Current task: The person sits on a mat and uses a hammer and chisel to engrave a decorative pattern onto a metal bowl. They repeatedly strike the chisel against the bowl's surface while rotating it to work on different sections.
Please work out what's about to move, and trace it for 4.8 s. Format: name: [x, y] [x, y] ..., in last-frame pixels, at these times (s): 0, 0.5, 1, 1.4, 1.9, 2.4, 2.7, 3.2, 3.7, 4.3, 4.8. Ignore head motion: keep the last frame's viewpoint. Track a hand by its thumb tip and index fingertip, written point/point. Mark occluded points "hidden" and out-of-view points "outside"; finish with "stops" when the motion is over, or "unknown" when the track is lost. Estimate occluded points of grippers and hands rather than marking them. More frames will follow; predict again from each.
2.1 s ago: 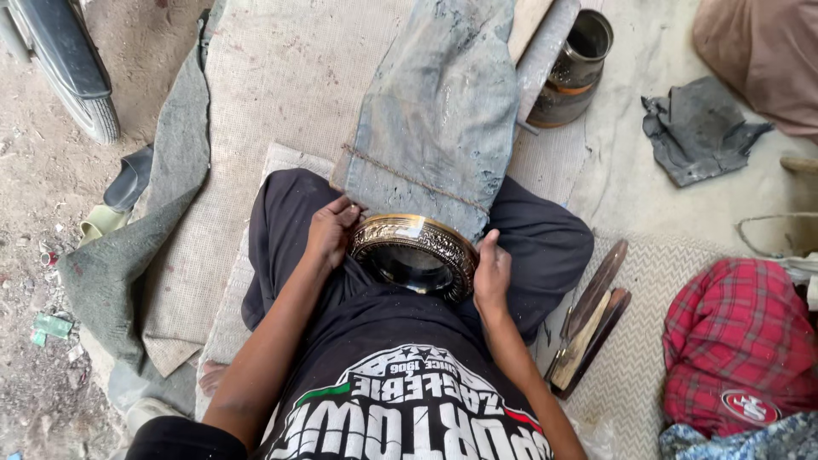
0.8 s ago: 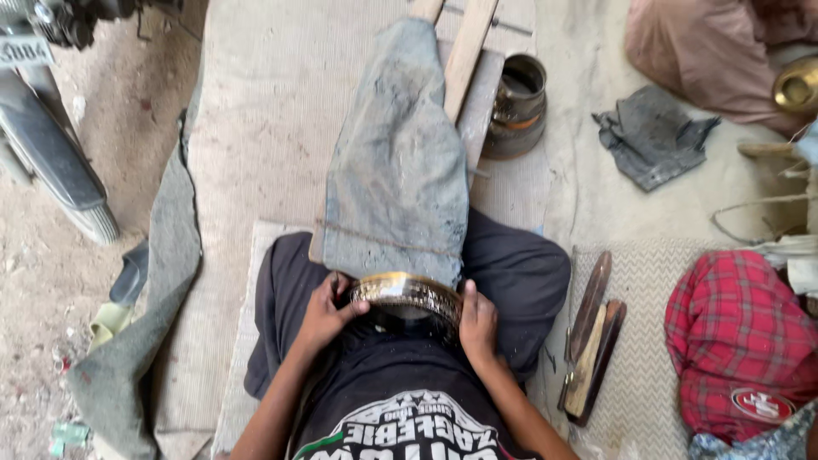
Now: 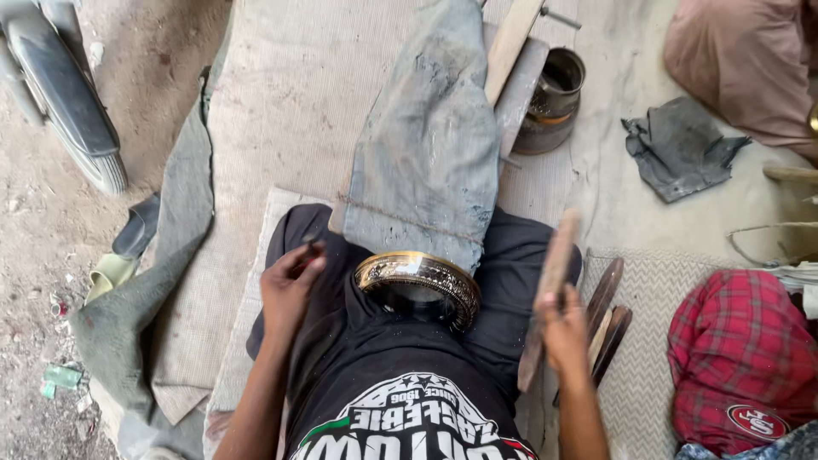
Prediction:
wooden hammering stick: [548, 299] [530, 310] [546, 302] [516, 233] [489, 210] [499, 230] [496, 226] [501, 237] [496, 232] [509, 206] [504, 219]
small metal chisel: [308, 253] [393, 223] [414, 243] [426, 253] [425, 252] [424, 257] [424, 255] stops
left hand: [321, 262]/[318, 247] [401, 243]/[397, 217] [425, 262]/[417, 228] [429, 271]/[425, 238] [426, 266]/[424, 242] [425, 270]/[425, 246] [419, 268]/[422, 244] [419, 268]/[422, 241] [417, 268]/[421, 238] [428, 266]/[418, 230] [420, 265]/[419, 236]
right hand: [546, 290]/[552, 279] [523, 325]/[519, 302] [519, 329]/[521, 307] [525, 278]/[533, 250] [514, 235]/[507, 209] [534, 242]/[505, 214] [532, 246]/[514, 210] [535, 251]/[509, 217] [540, 253]/[521, 223] [550, 229]/[532, 198] [527, 221]/[499, 204]

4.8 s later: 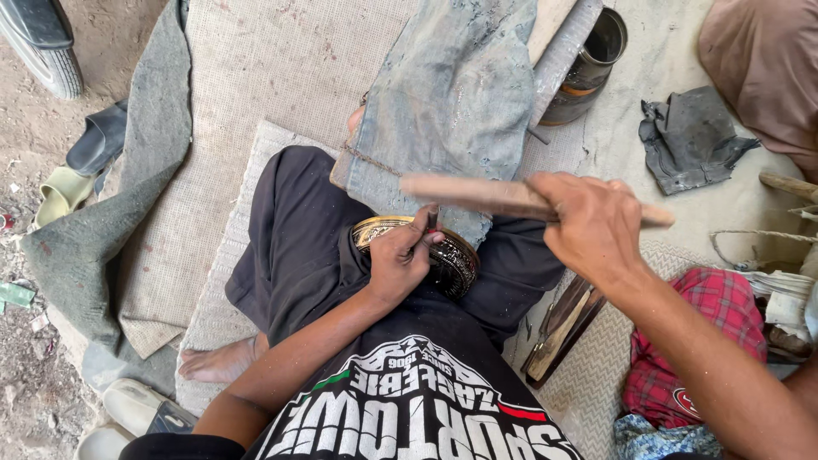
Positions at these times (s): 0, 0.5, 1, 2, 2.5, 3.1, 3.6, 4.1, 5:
wooden hammering stick: [530, 201] [519, 189] [527, 224] [544, 201] [531, 205] [534, 222] [535, 201] [533, 230] [540, 221]
small metal chisel: [432, 220] [433, 222] [434, 229] [439, 219] [438, 223] [441, 228] [446, 225] [445, 232] [440, 218]
left hand: [428, 235]/[433, 205] [425, 238]/[434, 210] [425, 238]/[437, 212] [438, 233]/[440, 199] [438, 236]/[442, 218] [437, 240]/[444, 221] [435, 241]/[449, 212] [435, 242]/[449, 212] [444, 230]/[444, 208]
right hand: [553, 207]/[529, 184] [537, 221]/[537, 189] [553, 233]/[536, 208] [570, 217]/[564, 196] [566, 222]/[539, 191] [563, 228]/[539, 203] [546, 232]/[545, 203] [565, 243]/[544, 223] [564, 241]/[560, 222]

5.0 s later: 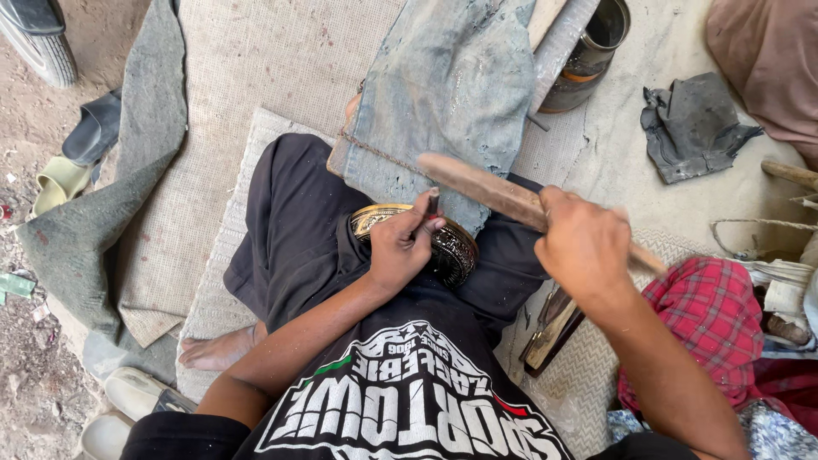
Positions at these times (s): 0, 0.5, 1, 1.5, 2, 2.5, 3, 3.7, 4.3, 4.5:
wooden hammering stick: [532, 210] [533, 175] [522, 197] [537, 221] [527, 211] [531, 227] [539, 217] [552, 212] [534, 251] [543, 233]
small metal chisel: [432, 206] [442, 216] [443, 216] [444, 220] [446, 218] [446, 223] [443, 209] [435, 212] [443, 193] [453, 205]
left hand: [436, 218]/[436, 196] [445, 227]/[445, 198] [441, 228]/[446, 203] [443, 228]/[447, 205] [438, 228]/[450, 202] [437, 230]/[453, 200] [446, 222]/[448, 196] [448, 222]/[441, 187] [437, 215]/[450, 193] [442, 223]/[457, 200]
right hand: [555, 229]/[551, 211] [553, 211]/[561, 176] [555, 223]/[545, 177] [564, 232]/[546, 202] [554, 234]/[548, 196] [554, 247]/[546, 213] [561, 240]/[559, 221] [574, 234]/[566, 206] [496, 277]/[515, 259] [511, 265]/[534, 241]

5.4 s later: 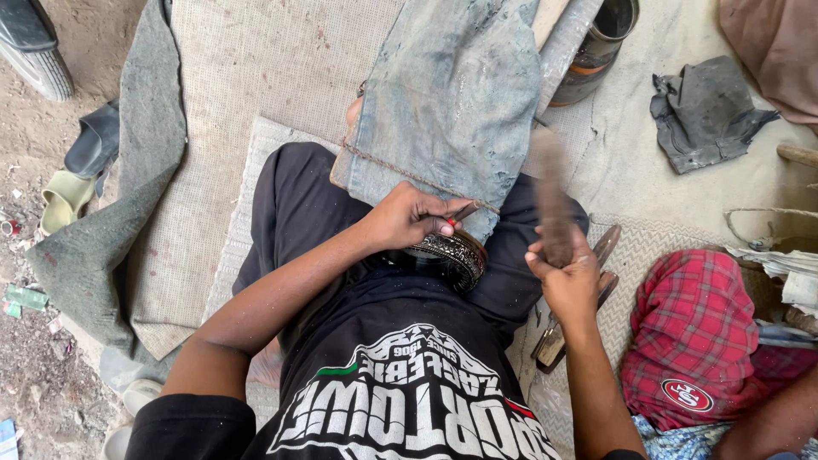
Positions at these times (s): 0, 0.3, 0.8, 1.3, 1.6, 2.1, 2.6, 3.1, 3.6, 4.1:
wooden hammering stick: [552, 211] [522, 236] [536, 226] [524, 233] [515, 240] [556, 230] [538, 229] [530, 226] [505, 244] [543, 242]
left hand: [451, 232]/[471, 206] [451, 232]/[468, 210] [447, 231]/[455, 221] [442, 231]/[460, 210] [433, 227]/[451, 211] [438, 233]/[454, 222] [439, 229]/[458, 209] [440, 230]/[460, 208] [436, 230]/[456, 213] [435, 230]/[445, 224]
right hand: [527, 253]/[539, 229] [536, 263]/[537, 237] [527, 266]/[537, 242] [526, 269]/[529, 252] [517, 275]/[527, 254] [520, 267]/[544, 241] [521, 265]/[538, 242] [522, 273]/[526, 249] [512, 274]/[524, 255] [507, 276]/[525, 255]

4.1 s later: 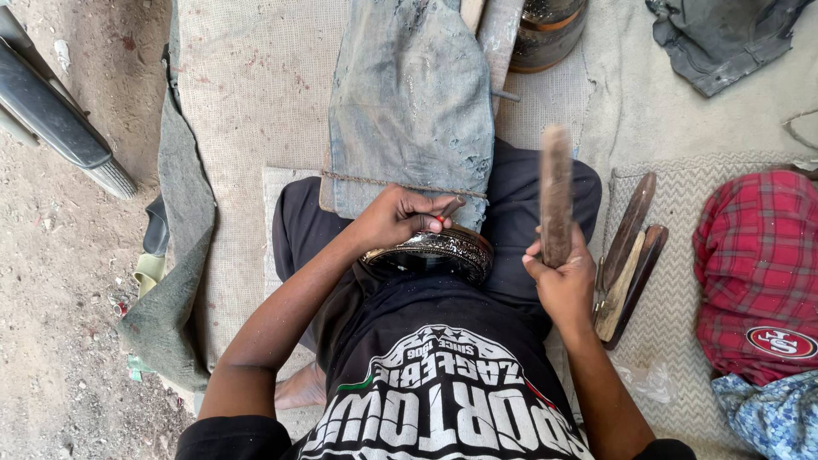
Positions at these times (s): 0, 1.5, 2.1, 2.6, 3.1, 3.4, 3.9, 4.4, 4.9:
wooden hammering stick: [556, 211] [530, 208] [521, 223] [537, 220] [525, 230] [524, 233] [514, 232] [556, 220] [515, 229]
small metal chisel: [449, 210] [452, 211] [451, 211] [451, 212] [456, 214] [456, 225] [460, 215] stops
right hand: [527, 256]/[540, 229] [533, 254]/[542, 225] [530, 263]/[536, 240] [528, 269]/[533, 247] [542, 271]/[548, 240] [526, 270]/[538, 245] [527, 258]/[542, 231] [525, 262]/[539, 235] [528, 271]/[530, 249]

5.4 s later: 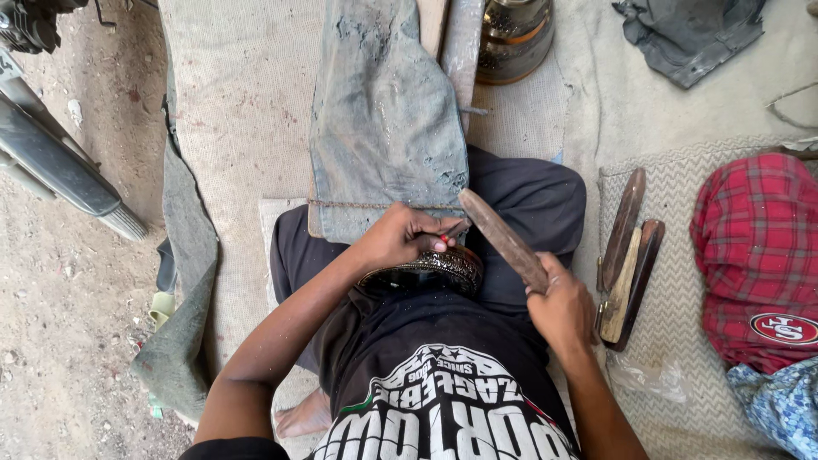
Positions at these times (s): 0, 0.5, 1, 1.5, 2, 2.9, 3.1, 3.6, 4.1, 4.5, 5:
wooden hammering stick: [510, 247] [569, 247] [545, 231] [507, 252] [538, 235] [545, 241] [555, 229] [517, 185] [525, 158] [525, 162] [506, 195]
small metal chisel: [455, 231] [460, 241] [458, 233] [453, 234] [455, 231] [421, 199] [442, 202] stops
left hand: [442, 250]/[455, 237] [444, 255]/[463, 239] [447, 251]/[459, 233] [445, 251]/[451, 243] [443, 246]/[455, 231] [427, 223]/[425, 183] [442, 228]/[446, 199] [446, 227]/[452, 190] [445, 230]/[451, 189] [444, 232]/[450, 193] [439, 228]/[443, 192]
right hand: [534, 284]/[537, 260] [520, 281]/[537, 257] [523, 278]/[532, 252] [520, 287]/[528, 260] [517, 278]/[532, 247] [511, 267]/[525, 249] [518, 265]/[539, 237] [536, 231]/[529, 199] [536, 222]/[532, 182] [529, 226]/[524, 188] [547, 226]/[529, 202]

